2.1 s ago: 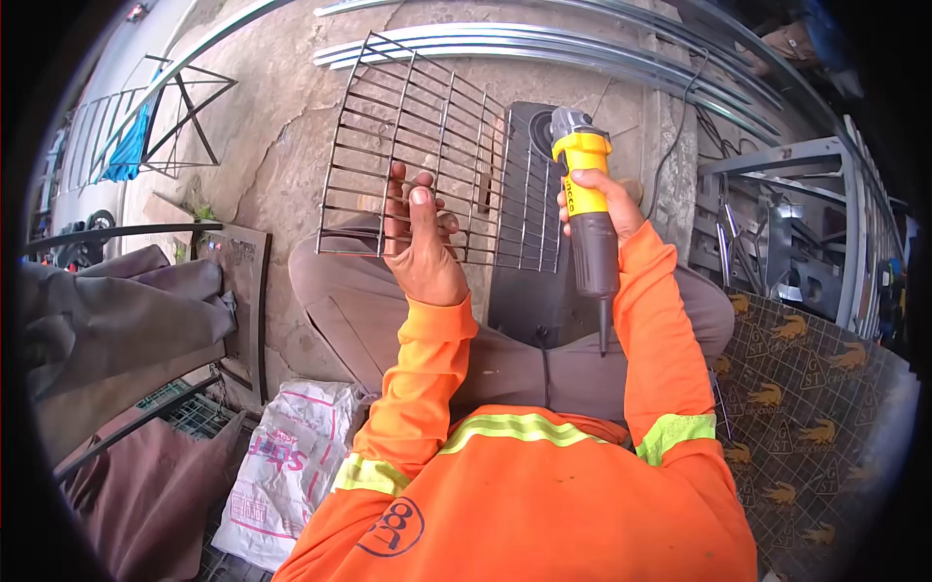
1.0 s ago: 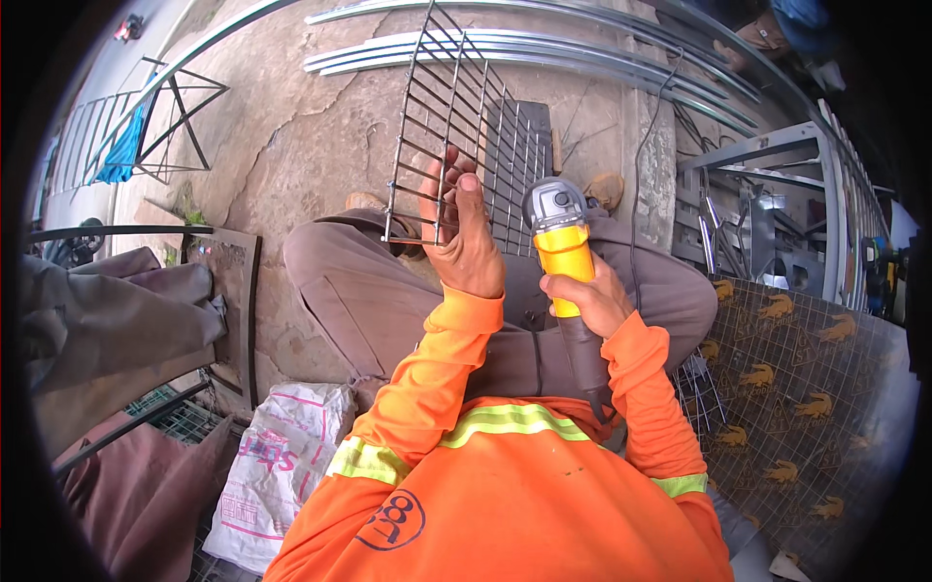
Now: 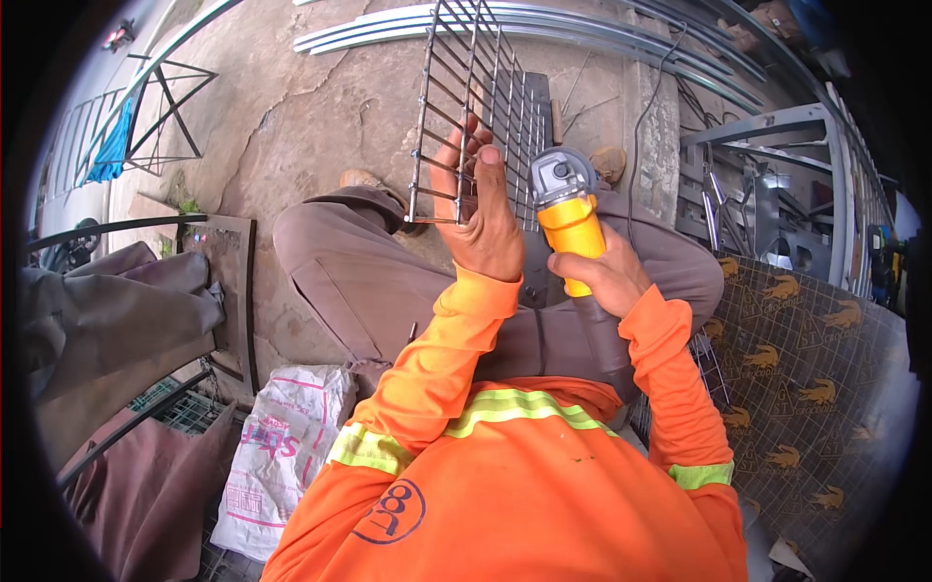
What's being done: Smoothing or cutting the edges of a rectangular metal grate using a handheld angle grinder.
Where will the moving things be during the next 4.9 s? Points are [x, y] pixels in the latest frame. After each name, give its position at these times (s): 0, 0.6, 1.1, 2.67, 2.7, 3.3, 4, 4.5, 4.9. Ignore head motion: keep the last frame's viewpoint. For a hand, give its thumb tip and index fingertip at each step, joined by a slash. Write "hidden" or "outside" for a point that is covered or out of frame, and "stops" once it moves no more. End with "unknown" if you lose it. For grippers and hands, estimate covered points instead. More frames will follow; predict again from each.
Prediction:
rectangular metal wire grate: [481, 131] [499, 115] [488, 120] [420, 154] [420, 155] [411, 149] [405, 145] [410, 140] [429, 126]
yellow angle grinder: [578, 250] [579, 258] [585, 151] [545, 295] [545, 293] [545, 211] [553, 241] [573, 238] [576, 189]
left hand: [492, 148]/[460, 121] [510, 159]/[476, 130] [501, 162]/[476, 134] [358, 168]/[345, 162] [359, 169]/[346, 164] [365, 171]/[348, 164] [370, 169]/[355, 160] [399, 168]/[373, 155] [415, 168]/[386, 151]
right hand: [557, 260]/[566, 244] [560, 276]/[571, 255] [562, 143]/[563, 145] [536, 309]/[522, 298] [534, 308]/[521, 297] [531, 204]/[524, 212] [542, 242]/[531, 240] [564, 244]/[553, 242] [568, 184]/[555, 190]

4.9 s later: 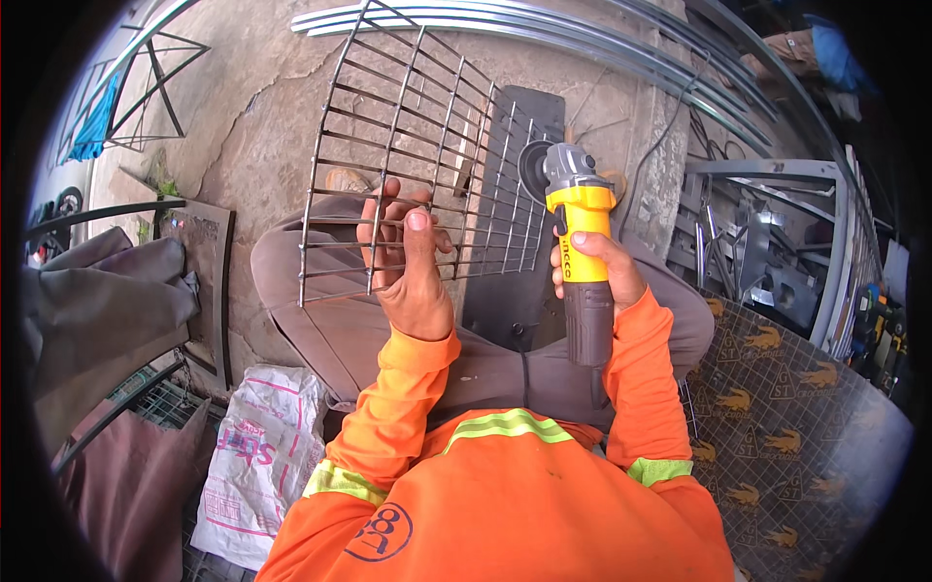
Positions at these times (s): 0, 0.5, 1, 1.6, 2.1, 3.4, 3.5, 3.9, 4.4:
rectangular metal wire grate: [434, 163] [415, 174] [419, 173] [409, 176] [415, 175] [451, 198] [446, 199] [453, 194] [453, 191]
yellow angle grinder: [584, 240] [573, 269] [544, 346] [536, 206] [545, 309] [553, 353] [558, 350] [560, 332] [549, 329]
left hand: [415, 215]/[381, 186] [382, 203]/[358, 179] [327, 183]/[324, 171] [327, 190]/[326, 178] [326, 189]/[326, 176] [409, 233]/[373, 197] [406, 234]/[370, 200] [415, 231]/[375, 197] [416, 234]/[380, 199]
right hand: [577, 237]/[560, 235] [570, 266]/[550, 262] [537, 358]/[522, 350] [534, 186]/[509, 196] [537, 318]/[522, 312] [536, 377]/[533, 341] [540, 370]/[537, 337] [543, 350]/[538, 322] [534, 351]/[531, 318]

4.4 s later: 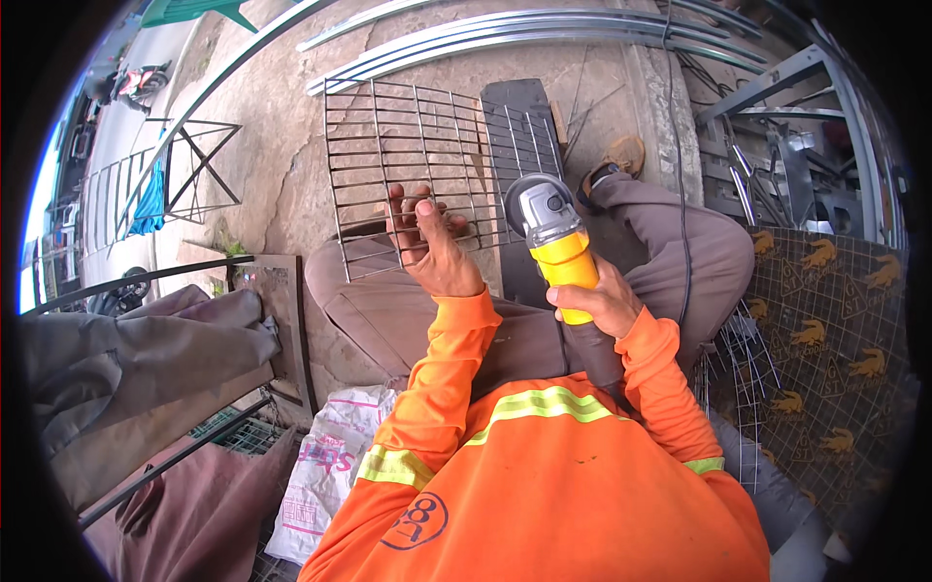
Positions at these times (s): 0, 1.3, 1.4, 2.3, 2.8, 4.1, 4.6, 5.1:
yellow angle grinder: [569, 272] [565, 241] [557, 236] [559, 202] [552, 201] [564, 194] [548, 182] [555, 172]
right hand: [557, 292]/[554, 268] [550, 246]/[550, 240] [545, 246]/[541, 239] [540, 210]/[540, 207] [536, 209]/[533, 204] [549, 203]/[547, 203] [531, 192]/[529, 191] [534, 180]/[536, 176]

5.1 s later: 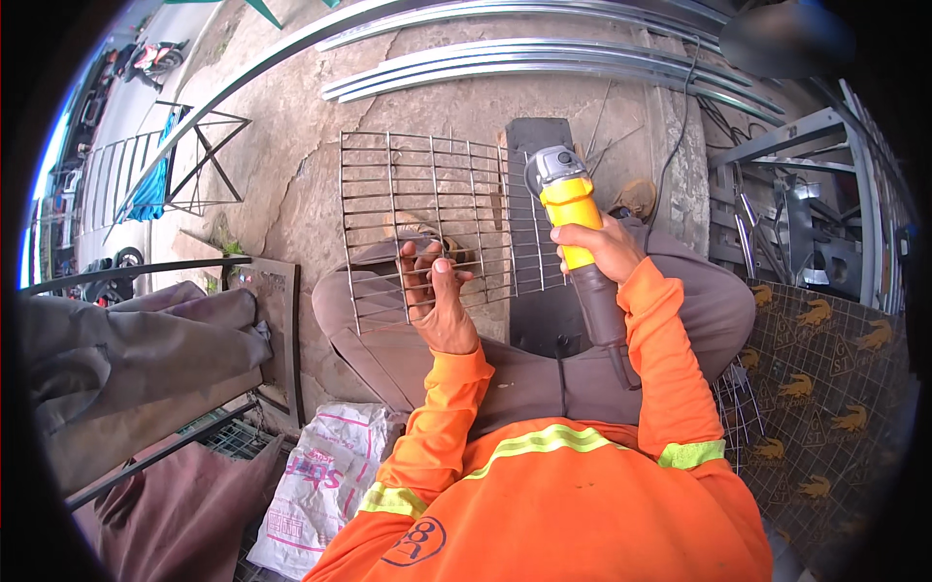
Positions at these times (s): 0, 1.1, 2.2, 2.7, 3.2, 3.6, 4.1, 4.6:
rectangular metal wire grate: [456, 218] [453, 221] [458, 221] [455, 217] [487, 209] [502, 204] [506, 203] [483, 216]
yellow angle grinder: [577, 227] [566, 215] [566, 207] [569, 219] [611, 354] [618, 331] [596, 197] [609, 323]
left hand: [440, 264]/[407, 244] [438, 266]/[407, 248] [449, 269]/[418, 246] [466, 265]/[430, 239] [505, 267]/[461, 236] [522, 271]/[479, 242] [535, 270]/[492, 235] [503, 265]/[458, 239]
right hand: [556, 234]/[556, 227] [548, 225]/[543, 218] [549, 213]/[546, 211] [546, 227]/[545, 215] [596, 381]/[596, 348] [599, 356]/[598, 319] [571, 200]/[573, 193] [592, 349]/[590, 318]

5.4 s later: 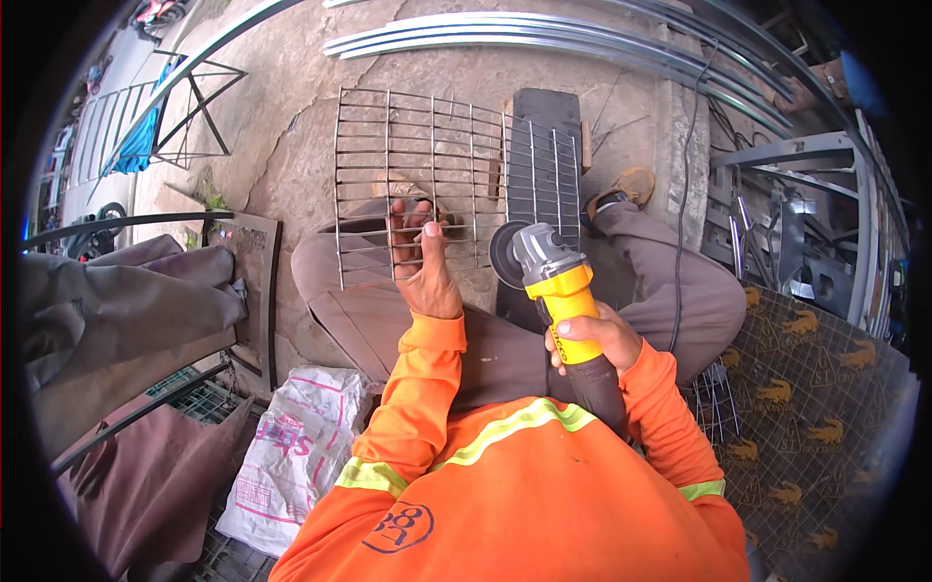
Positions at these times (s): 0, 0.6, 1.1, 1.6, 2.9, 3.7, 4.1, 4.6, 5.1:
yellow angle grinder: [571, 313] [564, 308] [568, 265] [569, 259] [585, 340] [564, 281] [547, 195] [545, 182] [582, 341]
left hand: [430, 226]/[398, 203] [423, 229]/[392, 209] [424, 228]/[395, 209] [436, 229]/[404, 209] [429, 225]/[395, 200] [423, 225]/[391, 206] [408, 224]/[382, 208] [406, 222]/[381, 206] [424, 226]/[387, 200]
right hand: [562, 328]/[547, 322] [555, 325]/[540, 307] [555, 277]/[549, 267] [550, 279]/[551, 253] [582, 357]/[561, 344] [547, 301]/[546, 278] [531, 200]/[527, 193] [528, 181]/[526, 184] [567, 362]/[561, 332]

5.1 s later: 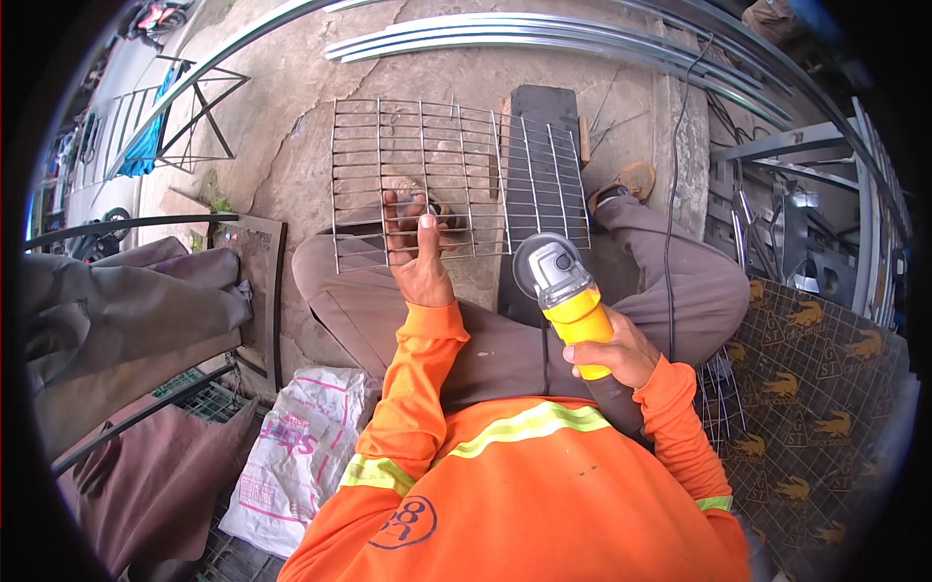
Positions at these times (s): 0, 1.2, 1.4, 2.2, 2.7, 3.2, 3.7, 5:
rectangular metal wire grate: [462, 180] [477, 202] [442, 194] [433, 180] [423, 188] [426, 181] [430, 180] [439, 166]
yellow angle grinder: [584, 330] [579, 325] [602, 328] [548, 326] [548, 312] [541, 302] [541, 290] [541, 248]
left hand: [424, 219]/[388, 195] [389, 213]/[386, 181] [328, 206]/[336, 170] [316, 176]/[331, 152] [316, 187]/[323, 164] [332, 185]/[327, 161] [347, 188]/[335, 158] [358, 187]/[344, 149]
right hand: [569, 352]/[563, 323] [566, 351]/[562, 319] [590, 354]/[582, 323] [539, 354]/[521, 321] [535, 340]/[521, 307] [531, 327]/[520, 303] [528, 313]/[515, 291] [526, 266]/[514, 254]

